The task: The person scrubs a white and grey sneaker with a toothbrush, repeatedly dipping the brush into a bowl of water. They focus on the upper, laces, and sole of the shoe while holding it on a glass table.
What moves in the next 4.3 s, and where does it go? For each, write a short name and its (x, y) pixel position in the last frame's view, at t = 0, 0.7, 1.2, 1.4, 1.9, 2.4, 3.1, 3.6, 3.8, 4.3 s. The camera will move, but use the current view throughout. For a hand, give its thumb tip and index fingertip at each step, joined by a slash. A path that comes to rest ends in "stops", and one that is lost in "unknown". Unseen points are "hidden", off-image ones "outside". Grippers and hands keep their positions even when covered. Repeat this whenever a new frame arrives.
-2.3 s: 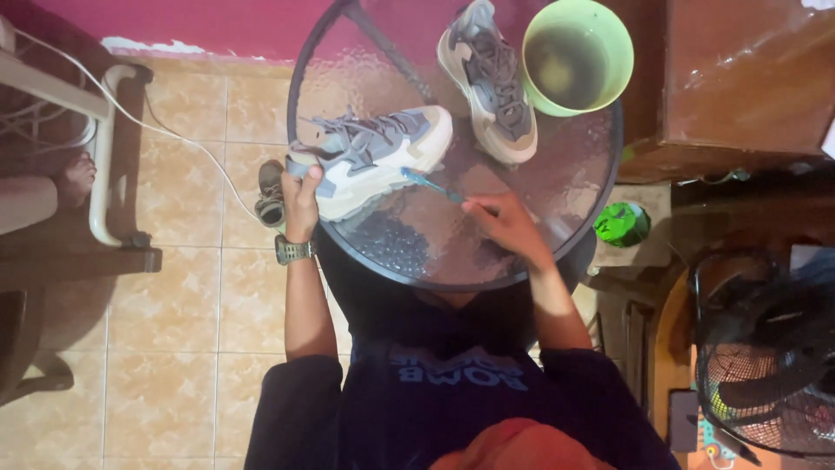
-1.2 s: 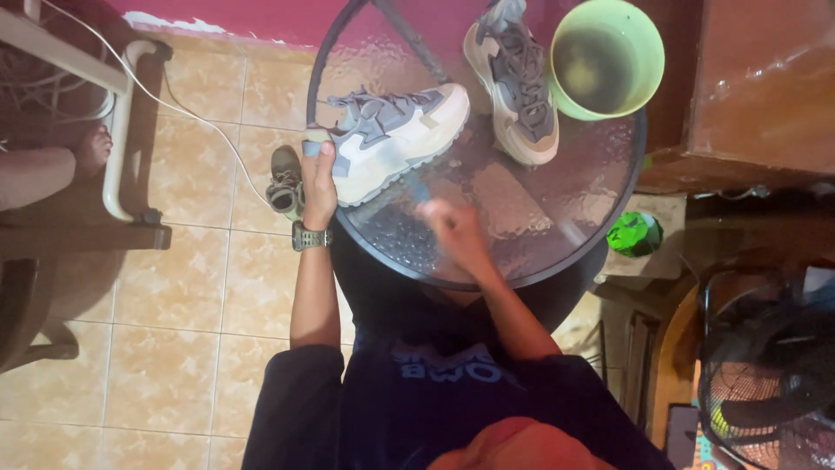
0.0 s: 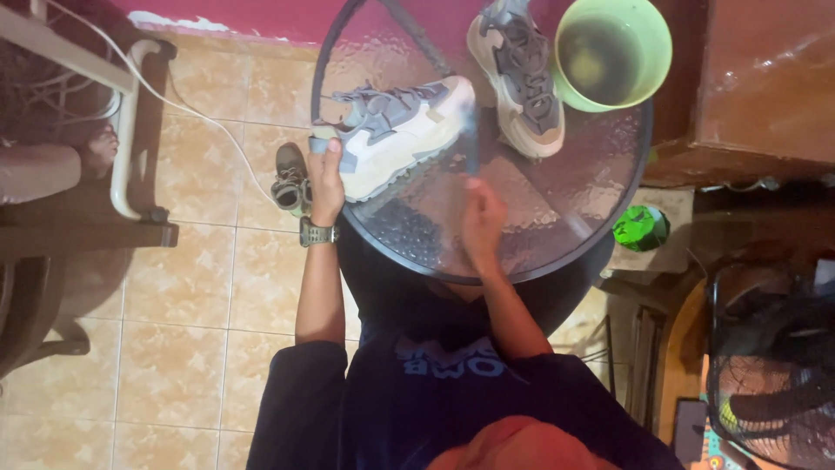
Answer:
blue toothbrush: (471, 159) (423, 187) (418, 192) (450, 167) (480, 152) (458, 165) (471, 162) (462, 176) (436, 208) (452, 168)
left hand: (334, 137)/(349, 131) (335, 146)/(347, 157) (336, 144)/(344, 161) (339, 145)/(349, 165) (338, 140)/(349, 160) (338, 142)/(345, 162) (338, 144)/(349, 153) (340, 143)/(349, 163) stops
right hand: (473, 181)/(460, 188) (433, 207)/(432, 220) (432, 217)/(432, 218) (460, 191)/(457, 187) (486, 179)/(477, 176) (468, 188)/(462, 197) (486, 192)/(476, 191) (478, 206)/(475, 223) (457, 227)/(449, 231) (462, 193)/(450, 196)

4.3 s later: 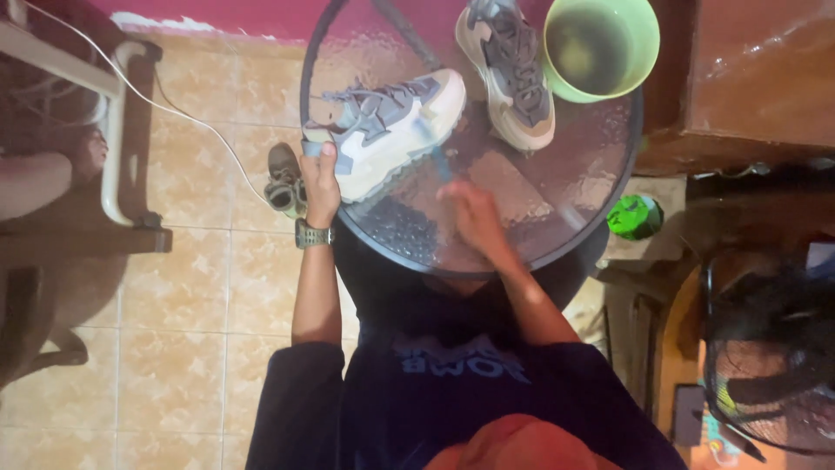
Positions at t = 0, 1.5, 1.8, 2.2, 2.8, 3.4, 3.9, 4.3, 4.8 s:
white and grey sneaker: (386, 131) (385, 126) (382, 127) (382, 127) (383, 130) (397, 141) (436, 146) (435, 148) (438, 118)
blue toothbrush: (442, 164) (403, 191) (429, 164) (402, 179) (390, 193) (471, 162) (460, 138) (454, 138) (469, 149)
left hand: (329, 143)/(339, 161) (330, 146)/(342, 151) (324, 140)/(337, 157) (323, 140)/(338, 155) (328, 144)/(335, 170) (365, 179)/(358, 167) (398, 200)/(402, 180) (422, 183)/(415, 174) (406, 183)/(405, 159)
right hand: (452, 189)/(441, 192) (417, 209)/(414, 212) (438, 182)/(424, 185) (414, 195)/(406, 196) (403, 208)/(397, 208) (480, 191)/(466, 210) (436, 185)/(458, 192) (463, 182)/(477, 196) (470, 177)/(468, 178)

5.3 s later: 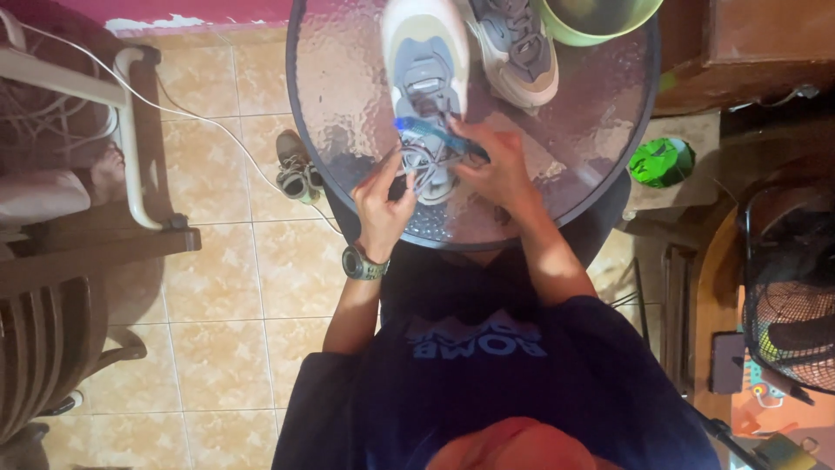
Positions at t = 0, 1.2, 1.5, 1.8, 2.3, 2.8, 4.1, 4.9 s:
white and grey sneaker: (425, 94) (429, 126) (430, 128) (430, 129) (429, 132) (433, 132) (420, 131) (425, 130)
blue toothbrush: (441, 137) (450, 107) (428, 122) (428, 111) (446, 125) (460, 158) (446, 162) (454, 156)
left hand: (412, 170)/(403, 148) (426, 154)/(412, 128) (424, 137)/(420, 134) (421, 131)/(414, 145) (418, 133)/(415, 139) (423, 133)/(419, 136) (421, 143)/(409, 139) (432, 147)/(418, 138)
right hand: (444, 160)/(447, 119) (448, 155)/(451, 117) (437, 142)/(439, 121) (437, 131)/(440, 131) (493, 146)/(475, 127) (478, 182)/(481, 179) (473, 179)/(476, 187) (463, 159)/(474, 160)

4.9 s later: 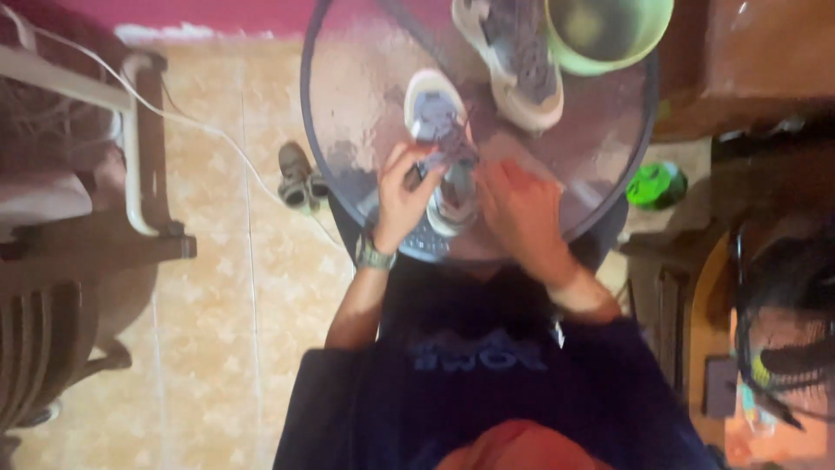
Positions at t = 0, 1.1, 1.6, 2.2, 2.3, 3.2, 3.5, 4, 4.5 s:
blue toothbrush: (467, 176) (476, 190) (494, 203) (568, 161) (517, 171) (474, 165) (475, 147) (484, 102) (482, 99)
left hand: (446, 167)/(434, 157) (450, 165)/(439, 152) (448, 166)/(437, 149) (453, 176)/(443, 151) (447, 175)/(444, 150) (415, 175)/(431, 172) (414, 177)/(434, 175) (444, 242)/(394, 152) (450, 212)/(393, 172)
right hand: (476, 179)/(487, 181) (475, 200)/(485, 201) (508, 216)/(520, 224) (594, 177)/(588, 171) (547, 181)/(541, 172) (500, 173)/(489, 166) (499, 155)/(496, 161) (503, 119)/(500, 123) (501, 110)/(499, 123)

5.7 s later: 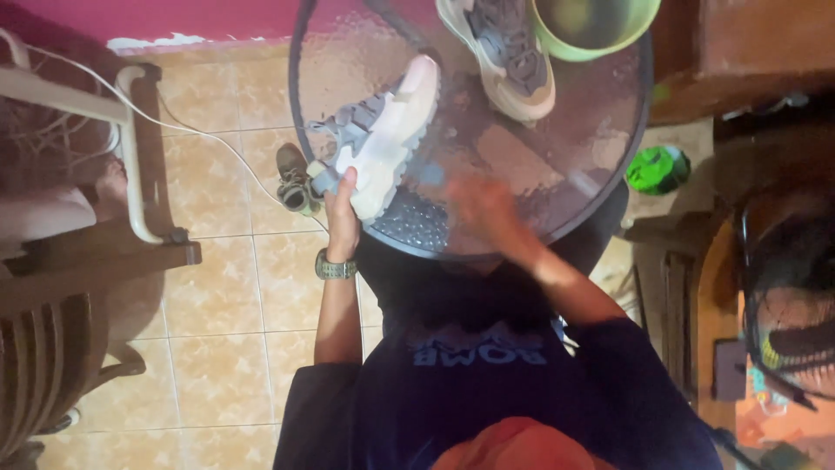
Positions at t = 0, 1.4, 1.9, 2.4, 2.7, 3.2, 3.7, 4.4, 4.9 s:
white and grey sneaker: (384, 141) (391, 145) (392, 145) (410, 151) (410, 154) (409, 155) (396, 143) (402, 153) (415, 163)
blue toothbrush: (431, 175) (411, 182) (420, 193) (451, 166) (469, 158) (463, 176) (473, 156) (610, 64) (596, 12)
left hand: (354, 155)/(352, 156) (349, 158)/(350, 159) (350, 162)/(350, 157) (370, 187)/(357, 174) (373, 189)/(350, 158) (372, 182)/(342, 150) (345, 152)/(341, 140) (349, 175)/(338, 139) (377, 193)/(367, 166)
right hand: (449, 195)/(450, 187) (432, 207)/(429, 198) (439, 223)/(437, 212) (478, 192)/(480, 187) (483, 182)/(494, 185) (480, 202)/(480, 195) (496, 185)/(492, 184) (618, 89)/(625, 80) (611, 24)/(608, 32)

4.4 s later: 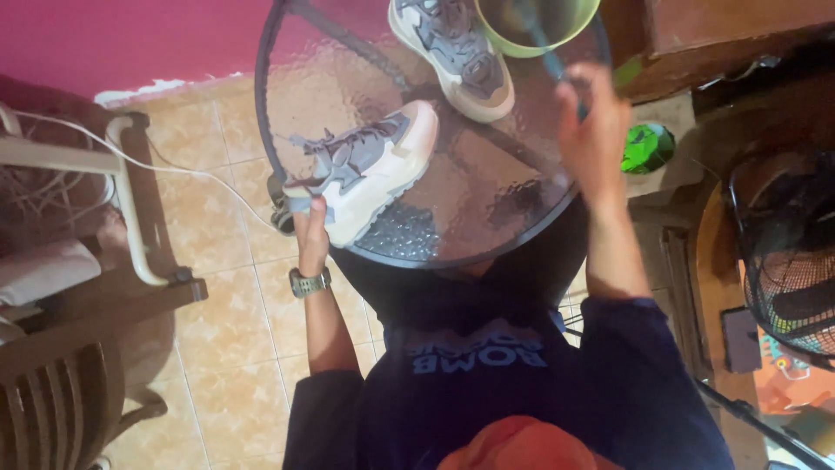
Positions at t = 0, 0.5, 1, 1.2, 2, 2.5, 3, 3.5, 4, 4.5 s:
white and grey sneaker: (368, 171) (383, 179) (384, 180) (383, 183) (381, 176) (381, 179) (374, 174) (353, 153) stops
blue toothbrush: (552, 63) (540, 12) (532, 14) (536, 10) (569, 20) (558, 42) (575, 35) (581, 47) (430, 168) (454, 126)
left hand: (317, 199)/(305, 166) (348, 213)/(337, 188) (349, 213)/(338, 190) (350, 215)/(339, 189) (346, 212)/(332, 182) (347, 214)/(337, 185) (335, 204)/(322, 179) (298, 171)/(320, 154) (314, 156)/(310, 152) (315, 158)/(311, 157)
right hand: (564, 86)/(569, 76) (556, 22)/(555, 30) (546, 27)/(546, 31) (553, 6)/(558, 9) (591, 36)/(580, 40) (577, 65)/(571, 61) (591, 70)/(587, 55) (596, 84)/(596, 60) (449, 180)/(447, 171) (470, 146)/(468, 137)

